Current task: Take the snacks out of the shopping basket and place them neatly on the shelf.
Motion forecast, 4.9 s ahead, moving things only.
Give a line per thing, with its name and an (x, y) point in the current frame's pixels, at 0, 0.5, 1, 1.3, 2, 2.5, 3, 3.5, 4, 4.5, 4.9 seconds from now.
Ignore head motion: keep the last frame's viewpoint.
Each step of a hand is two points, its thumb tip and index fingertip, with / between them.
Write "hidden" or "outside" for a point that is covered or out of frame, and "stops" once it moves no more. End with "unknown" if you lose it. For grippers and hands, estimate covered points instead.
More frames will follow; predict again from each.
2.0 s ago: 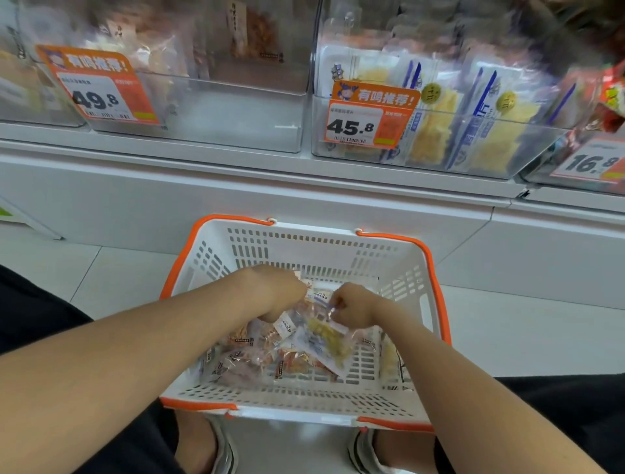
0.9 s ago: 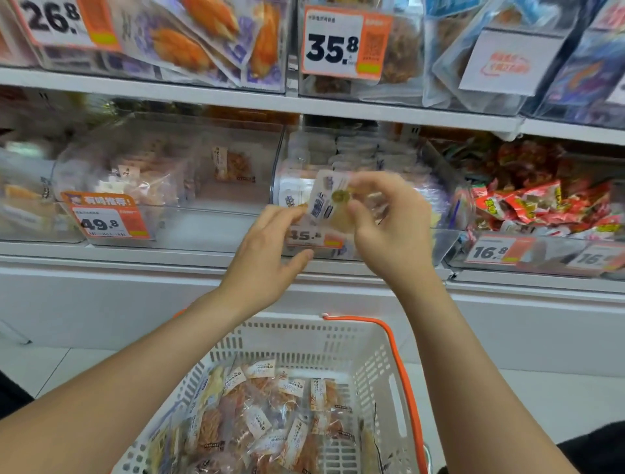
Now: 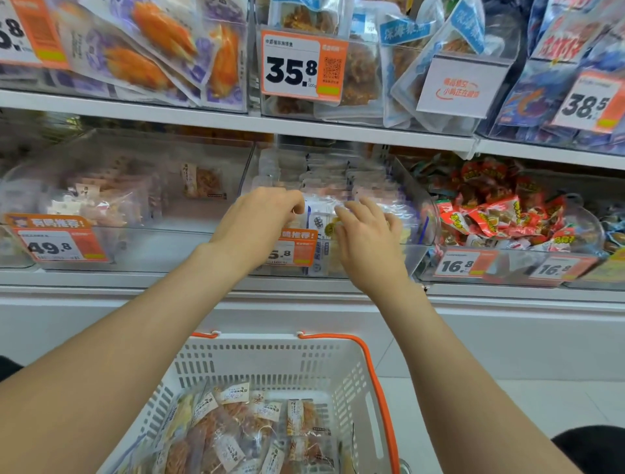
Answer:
white and blue fish fillet packet: (328, 231) (337, 243) stops
white and blue fish fillet packet: hidden hidden hidden outside (175, 447) (240, 364) (311, 291) (389, 210) (383, 234) (380, 240) (380, 241)
left hand: (289, 210)/(297, 208) (269, 228)/(279, 221) (156, 399)/(161, 396) (130, 455)/(136, 457) (180, 413)/(180, 424) (220, 332)/(222, 334) (288, 283)/(295, 285) (329, 252)/(351, 213) (322, 226)/(337, 221) (332, 220)/(349, 223) (345, 222)/(355, 195)
right hand: (344, 231)/(339, 215) (310, 279)/(304, 276) (230, 409)/(221, 413) (220, 418)/(208, 420) (245, 422)/(228, 420) (248, 388)/(251, 379) (315, 274)/(313, 260) (419, 209)/(414, 190) (402, 218)/(397, 200) (392, 236)/(393, 235) (393, 236)/(385, 206)

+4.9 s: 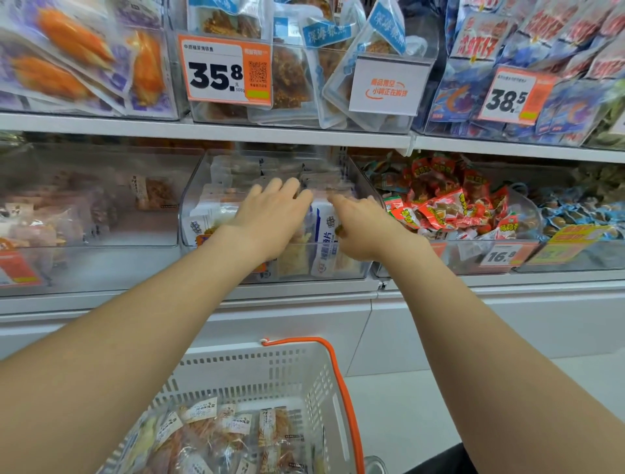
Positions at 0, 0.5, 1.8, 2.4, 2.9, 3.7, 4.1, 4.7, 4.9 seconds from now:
white and blue fish fillet packet: hidden hidden hidden (189, 416) (215, 370) (227, 314) (237, 290) (218, 205) (210, 221)
left hand: (294, 224)/(303, 196) (227, 285)/(238, 273) outside (164, 409)/(170, 416) (209, 398)/(204, 365) (202, 333)/(197, 294) (203, 287)/(198, 268) (186, 271)/(180, 231) (185, 271)/(178, 230)
right hand: (344, 235)/(336, 206) (272, 320)/(271, 316) (202, 457)/(203, 457) (190, 441)/(187, 423) (220, 358)/(230, 331) (236, 313)/(247, 284) (229, 286)/(242, 271) (234, 202)/(229, 184) (227, 214)/(208, 202)

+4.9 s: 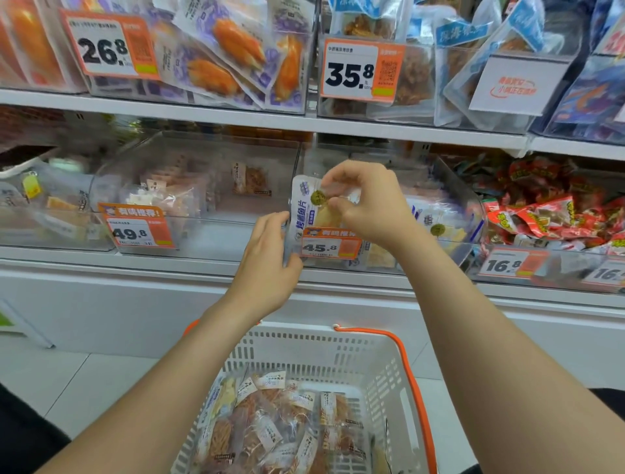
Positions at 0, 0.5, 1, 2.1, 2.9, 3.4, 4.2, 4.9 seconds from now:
white and blue fish fillet packet: (315, 207) (321, 195) (313, 214) (325, 216) stops
white and blue fish fillet packet: hidden hidden hidden hidden (288, 368) (331, 344) (379, 228) (365, 225)
left hand: (296, 249)/(293, 213) (293, 247)/(288, 206) (297, 246)/(294, 211) (245, 401)/(241, 412) (270, 361)/(268, 342) (317, 378)/(321, 355) (346, 245)/(349, 203) (352, 243)/(356, 190)
right hand: (339, 201)/(327, 189) (346, 196)/(336, 183) (331, 212)/(314, 204) (303, 372)/(293, 373) (324, 336)/(324, 360) (339, 345)/(338, 334) (395, 212)/(384, 188) (383, 241)/(389, 194)

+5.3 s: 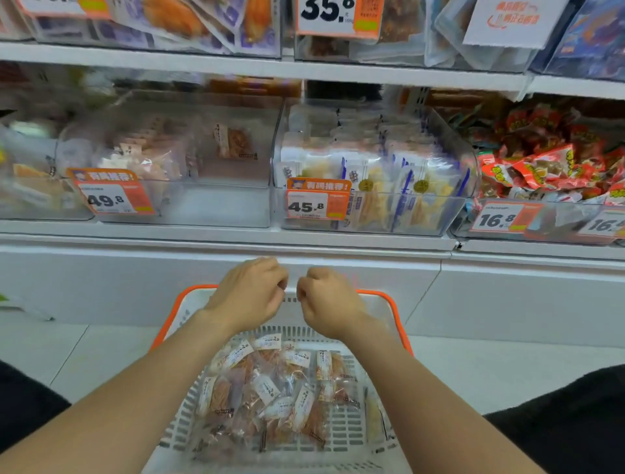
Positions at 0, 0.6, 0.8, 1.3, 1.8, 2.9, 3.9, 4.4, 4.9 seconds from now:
clear packet of brown shredded snack: (266, 389) (266, 389) (246, 383) (193, 334) (167, 195) (230, 155) (221, 151) (208, 151) (216, 148)
left hand: (275, 287)/(280, 288) (219, 395)/(228, 387) (217, 372)/(226, 372) (192, 281)/(198, 290) (162, 226)/(148, 199) (184, 165)/(171, 186) stops
right hand: (309, 296)/(305, 298) (298, 370)/(296, 373) (286, 370)/(282, 366) (205, 326)/(201, 321) (180, 197)/(185, 184) (231, 151)/(239, 140) (243, 154)/(248, 140) (207, 169)/(204, 130) (226, 153)/(226, 121)

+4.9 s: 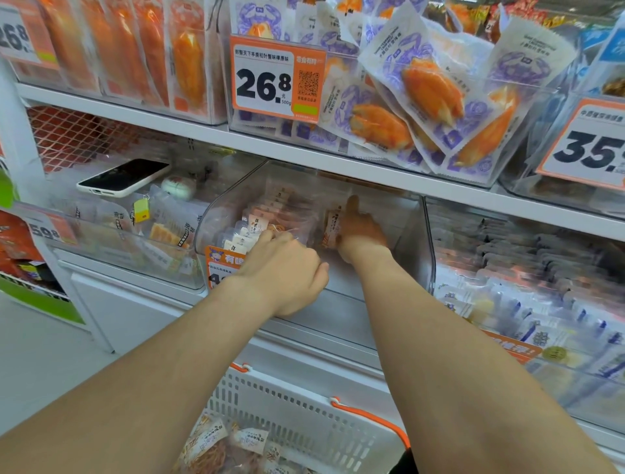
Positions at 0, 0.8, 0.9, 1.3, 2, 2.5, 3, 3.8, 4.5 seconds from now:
clear packet of brown shredded snack: (337, 229) (345, 235) (346, 236) (350, 240) (350, 240) (350, 240) (350, 240) hidden hidden
clear packet of brown shredded snack: hidden hidden hidden hidden outside outside (314, 370) (327, 249) (342, 230)
left hand: (323, 260)/(297, 278) (316, 283)/(301, 269) (314, 300)/(292, 303) outside outside/(252, 473) outside/(299, 461) (294, 337)/(296, 341) (327, 237)/(328, 230) (306, 260)/(289, 274)
right hand: (347, 237)/(354, 204) (338, 231)/(342, 234) (333, 241)/(340, 241) outside/(306, 426) outside outside (332, 380)/(340, 366) (320, 254)/(340, 242) (355, 231)/(361, 211)

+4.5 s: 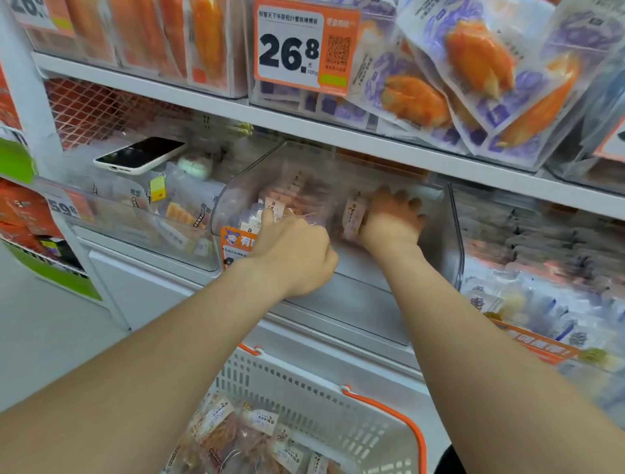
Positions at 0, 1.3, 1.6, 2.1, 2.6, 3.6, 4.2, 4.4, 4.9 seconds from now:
clear packet of brown shredded snack: hidden hidden hidden hidden hidden (233, 455) (261, 447) (293, 428) (310, 405)
left hand: (323, 245)/(305, 259) (326, 243)/(306, 260) (325, 245)/(305, 259) (339, 251)/(310, 261) (324, 319)/(299, 328) outside/(260, 449) (257, 417)/(262, 406) (272, 408)/(289, 399) (279, 362)/(289, 338)
right hand: (374, 218)/(381, 197) (343, 244)/(359, 207) (362, 228)/(361, 203) (347, 244)/(348, 230) (334, 248)/(336, 252) (315, 399)/(319, 405) (322, 392)/(321, 397) (344, 405)/(354, 412) (330, 405)/(358, 411)

